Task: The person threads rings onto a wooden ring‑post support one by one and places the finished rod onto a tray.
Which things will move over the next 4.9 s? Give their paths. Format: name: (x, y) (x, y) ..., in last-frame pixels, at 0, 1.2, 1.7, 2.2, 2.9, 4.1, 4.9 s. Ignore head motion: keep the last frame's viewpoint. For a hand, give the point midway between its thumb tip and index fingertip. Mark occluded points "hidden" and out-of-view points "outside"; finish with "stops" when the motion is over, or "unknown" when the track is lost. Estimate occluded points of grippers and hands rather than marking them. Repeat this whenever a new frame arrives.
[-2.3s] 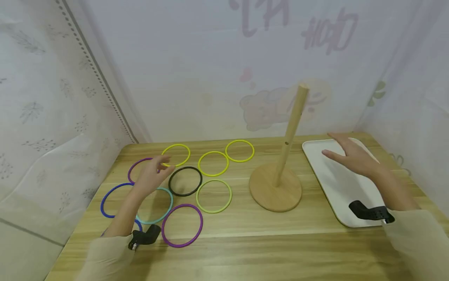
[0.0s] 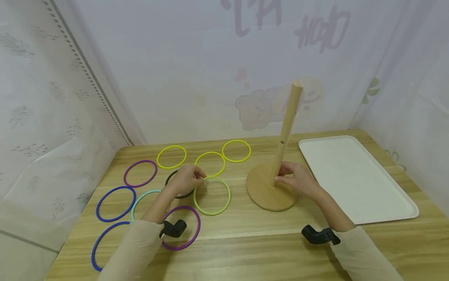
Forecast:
light green ring: (212, 196) (223, 145) (246, 111) (283, 91) (276, 107) (267, 139) (263, 166)
left hand: (198, 181) (201, 134) (216, 101) (247, 81) (247, 97) (242, 131) (241, 158)
right hand: (271, 176) (270, 176) (271, 176) (270, 176) (270, 176) (290, 186) (290, 185)

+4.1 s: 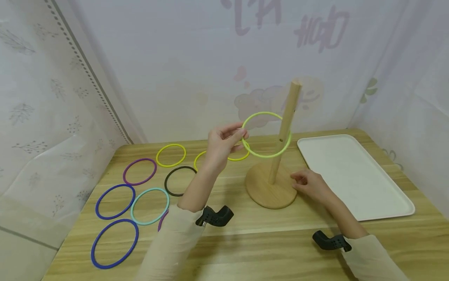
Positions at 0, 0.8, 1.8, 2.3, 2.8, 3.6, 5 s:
light green ring: (266, 134) (262, 162) (258, 182) stops
yellow ring: (209, 163) (209, 163) (209, 163) (209, 163) (209, 163) (210, 163) (227, 132)
left hand: (241, 127) (240, 155) (240, 175) (216, 163) (192, 157) (191, 159) (209, 120)

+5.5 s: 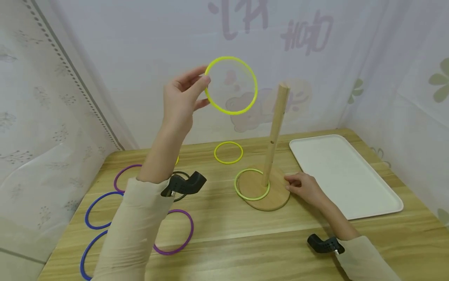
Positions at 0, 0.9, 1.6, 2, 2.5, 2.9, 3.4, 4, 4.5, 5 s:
yellow ring: (231, 85) (261, 96) (255, 152) (252, 174) (251, 183) stops
yellow ring: (229, 152) (229, 152) (229, 152) (229, 152) (229, 152) (229, 152) (229, 152) (229, 152) (228, 154) (227, 162)
left hand: (204, 72) (234, 80) (238, 136) (236, 161) (234, 171) (234, 174) (223, 164) (212, 153) (213, 155) (210, 158)

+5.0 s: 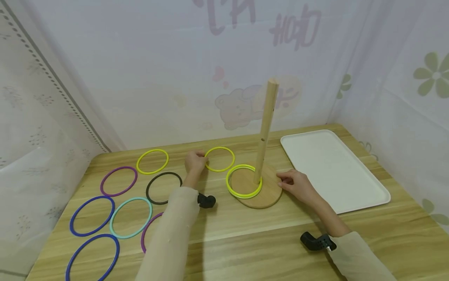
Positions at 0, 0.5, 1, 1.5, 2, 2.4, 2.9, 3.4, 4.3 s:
yellow ring: (219, 159) (219, 161) (213, 150) (218, 104) (234, 72) (257, 90) (248, 131) (245, 168) (244, 179)
left hand: (202, 156) (200, 156) (195, 141) (192, 98) (199, 69) (223, 82) (223, 123) (226, 158) (226, 172)

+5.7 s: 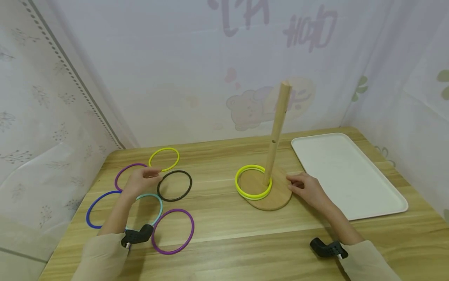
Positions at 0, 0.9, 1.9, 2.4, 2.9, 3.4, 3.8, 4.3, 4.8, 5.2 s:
black ring: (175, 186) (174, 185) (188, 171) (220, 123) (268, 83) (259, 130) (255, 158) (253, 174) (253, 179) (253, 179)
left hand: (155, 174) (155, 184) (171, 159) (194, 116) (228, 80) (233, 121) (235, 150) (235, 166) (234, 171) (224, 171)

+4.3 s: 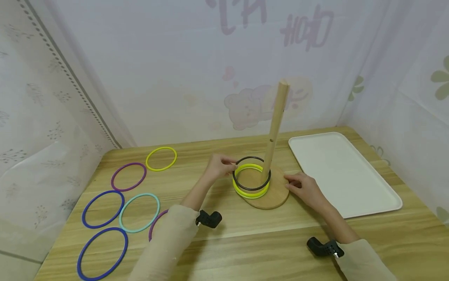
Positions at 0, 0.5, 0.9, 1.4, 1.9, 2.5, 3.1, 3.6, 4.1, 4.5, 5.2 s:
purple ring: (170, 230) (170, 230) (170, 230) (170, 230) (170, 230) (170, 230) (173, 228) (185, 199) (205, 135) (240, 87) (257, 127)
left hand: (233, 165) (232, 171) (222, 171) (191, 185) (174, 205) (167, 211) (168, 208) (172, 188) (182, 129) (207, 87) (233, 118)

